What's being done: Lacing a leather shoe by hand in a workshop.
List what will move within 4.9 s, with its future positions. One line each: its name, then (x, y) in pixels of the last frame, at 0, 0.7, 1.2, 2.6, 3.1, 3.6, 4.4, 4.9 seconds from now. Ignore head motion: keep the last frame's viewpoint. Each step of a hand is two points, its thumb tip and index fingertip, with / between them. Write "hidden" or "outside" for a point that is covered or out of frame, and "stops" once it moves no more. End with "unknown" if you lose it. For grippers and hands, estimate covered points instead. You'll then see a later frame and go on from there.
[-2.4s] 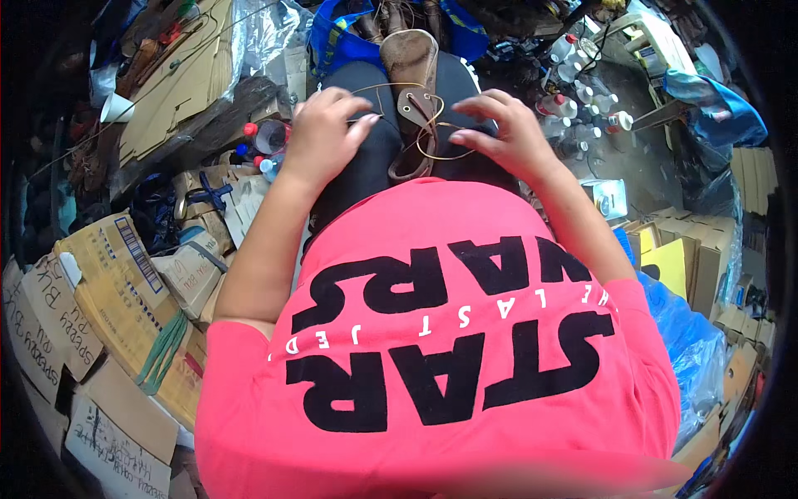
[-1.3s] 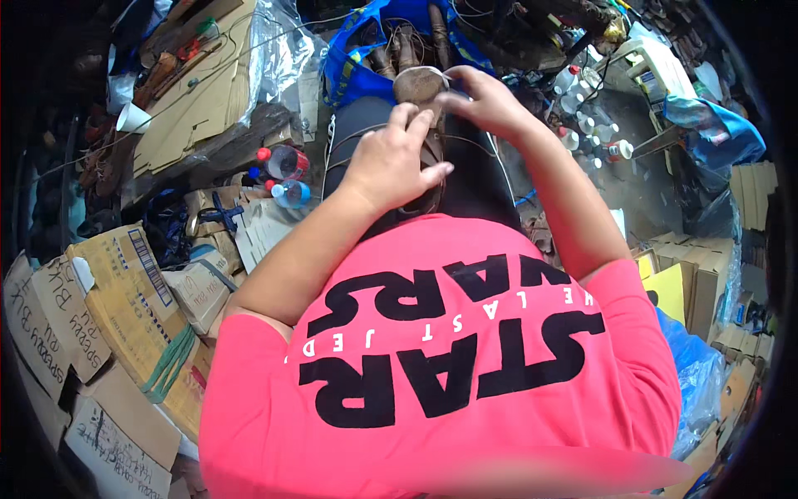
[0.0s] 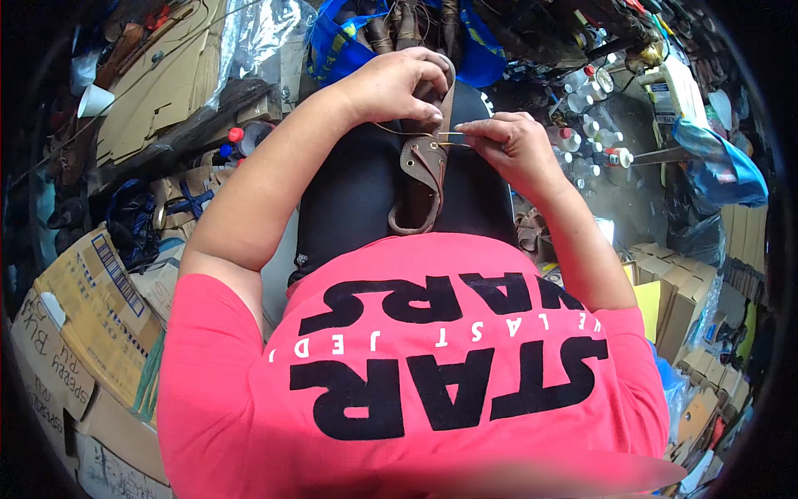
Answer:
tan lacing cord with needles: (446, 141) (445, 142) (444, 143) (451, 142) (438, 141) (439, 141) (417, 128) (426, 133)
left hand: (432, 114)/(439, 90) (426, 122)/(444, 115) (422, 119)/(446, 116) (424, 134)/(422, 100) (418, 153)/(417, 149) (416, 154)/(420, 145) (366, 143)/(383, 131) (388, 134)/(402, 124)
right hand: (473, 141)/(463, 130) (473, 147)/(463, 142) (470, 143)/(462, 140) (470, 145)/(455, 131) (460, 138)/(450, 127) (461, 140)/(450, 129) (458, 159)/(442, 138) (467, 143)/(446, 137)

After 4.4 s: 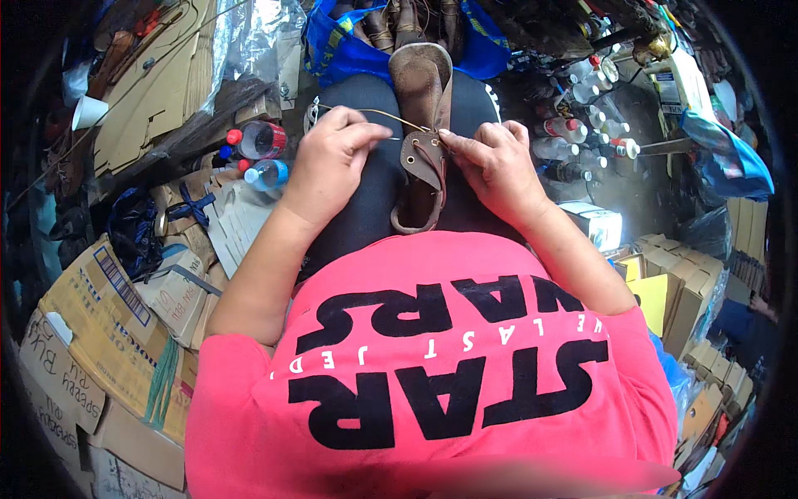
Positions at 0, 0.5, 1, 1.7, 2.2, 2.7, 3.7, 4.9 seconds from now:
tan lacing cord with needles: (420, 127) (429, 132) (432, 133) (445, 138) stops
left hand: (367, 142)/(385, 130) (390, 132)/(405, 122) (398, 136)/(414, 128) (393, 129)/(409, 124) (390, 139)/(402, 127) (398, 126)/(408, 121) (389, 138)/(412, 131) (404, 135)/(414, 116)
right hand: (463, 157)/(446, 135) (472, 140)/(451, 134) (480, 137)/(452, 130) (466, 137)/(447, 122) (463, 139)/(445, 123) (462, 135)/(443, 119) (476, 135)/(454, 131) (460, 141)/(444, 120)

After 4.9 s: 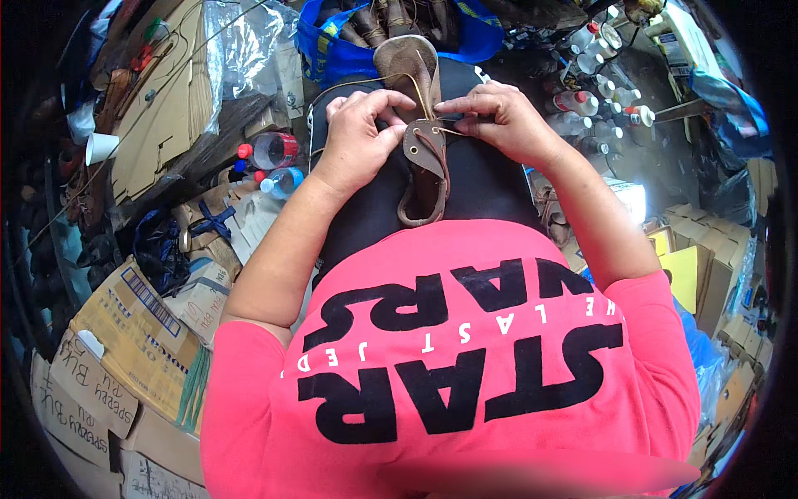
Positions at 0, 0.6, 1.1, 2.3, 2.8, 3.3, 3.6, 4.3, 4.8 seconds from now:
tan lacing cord with needles: (443, 130) (443, 131) (448, 126) (434, 114) (429, 149) (443, 125) (444, 113) (434, 113) (447, 112)
left hand: (404, 128)/(411, 108) (416, 121)/(413, 114) (405, 119)/(410, 115) (235, 161)/(240, 157) (211, 135)/(231, 143) (52, 219)/(46, 217) (348, 138)/(355, 90) (294, 90)/(285, 56) (432, 119)/(420, 106)
right hand: (461, 127)/(441, 108) (447, 121)/(449, 109) (481, 127)/(487, 121) (581, 102)/(578, 98) (628, 54)/(615, 74) (679, 206)/(681, 193) (524, 141)/(522, 115) (575, 120)/(566, 105) (474, 103)/(468, 96)

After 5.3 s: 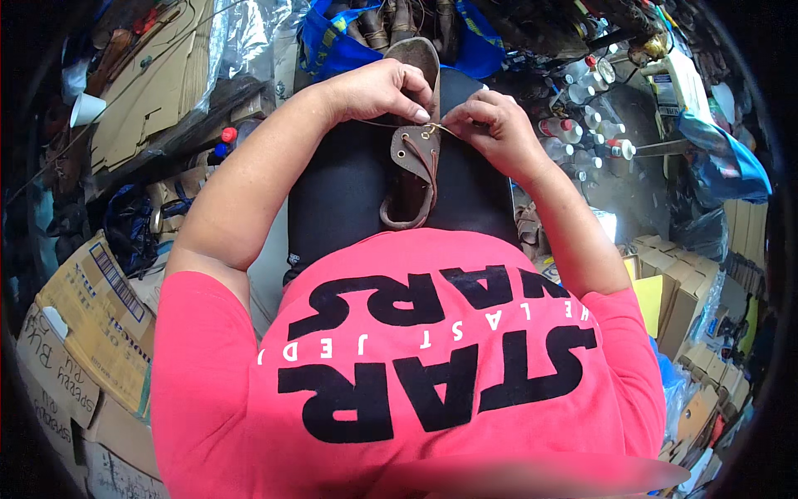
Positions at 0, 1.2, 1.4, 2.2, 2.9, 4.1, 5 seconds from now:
brown leather shoe: (415, 136) (410, 136) (404, 139) (411, 140) (411, 140) (431, 133) (433, 152)
tan lacing cord with needles: (436, 126) (414, 116) (401, 120) (411, 125) (423, 125) (454, 132) (337, 117)
left hand: (426, 124)/(419, 117) (421, 90)/(435, 86) (443, 45)/(447, 37) (312, 130)/(314, 118) (297, 62)/(304, 95) (436, 186)/(418, 115) (458, 117)/(454, 82)
right hand: (456, 131)/(449, 122) (450, 127)/(443, 126) (443, 135)/(438, 134) (451, 142)/(454, 127) (539, 91)/(533, 128) (435, 85)/(443, 42) (461, 151)/(474, 144)

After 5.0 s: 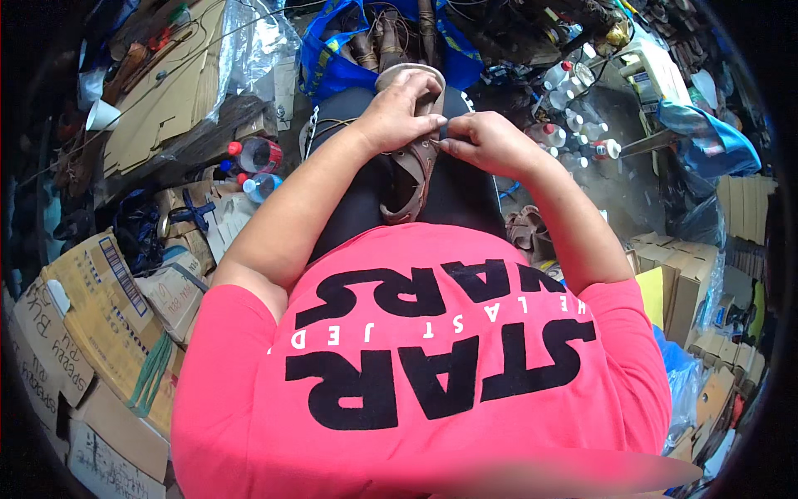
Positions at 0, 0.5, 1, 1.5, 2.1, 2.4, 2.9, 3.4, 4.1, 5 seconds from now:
tan lacing cord with needles: (334, 122) (443, 139) (437, 140) (435, 138) (424, 132) (397, 129) (422, 135) (430, 139) (430, 138) (424, 135)
left hand: (441, 120)/(436, 90) (423, 112)/(432, 90) (419, 117)/(431, 108) (415, 126)/(433, 109) (377, 130)/(381, 104) (314, 119)/(338, 98) (385, 132)/(391, 124) (393, 135)/(405, 130) (390, 130)/(407, 125) (384, 130)/(395, 122)
right hand: (445, 148)/(457, 142) (473, 144)/(464, 132) (461, 139)/(449, 129) (458, 132)/(443, 127) (450, 138)/(436, 129) (448, 153)/(431, 135) (458, 144)/(435, 131) (454, 131)/(433, 125) (454, 135)/(429, 125) (465, 136)/(436, 128)

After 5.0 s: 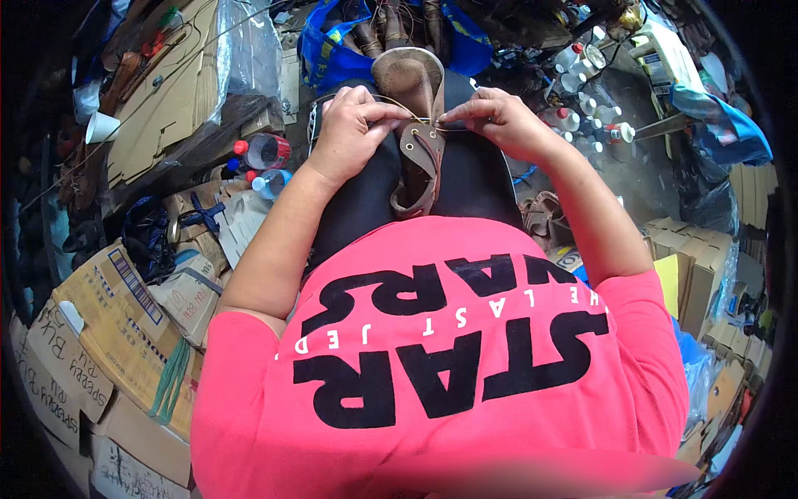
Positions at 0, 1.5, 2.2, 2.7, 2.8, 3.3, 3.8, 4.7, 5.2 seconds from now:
left hand: (394, 123)/(404, 114) (424, 109)/(414, 112) (398, 131)/(408, 115) (411, 127)/(410, 117) (411, 127)/(412, 117) (398, 119)/(403, 113) (399, 116)/(410, 116) (187, 133)/(199, 129) (174, 137)/(170, 131)
right hand: (478, 125)/(448, 118) (457, 129)/(437, 111) (455, 133)/(435, 111) (441, 124)/(439, 115) (440, 127)/(441, 119) (460, 125)/(466, 122) (490, 80)/(495, 75) (597, 67)/(588, 64) (572, 152)/(570, 144)

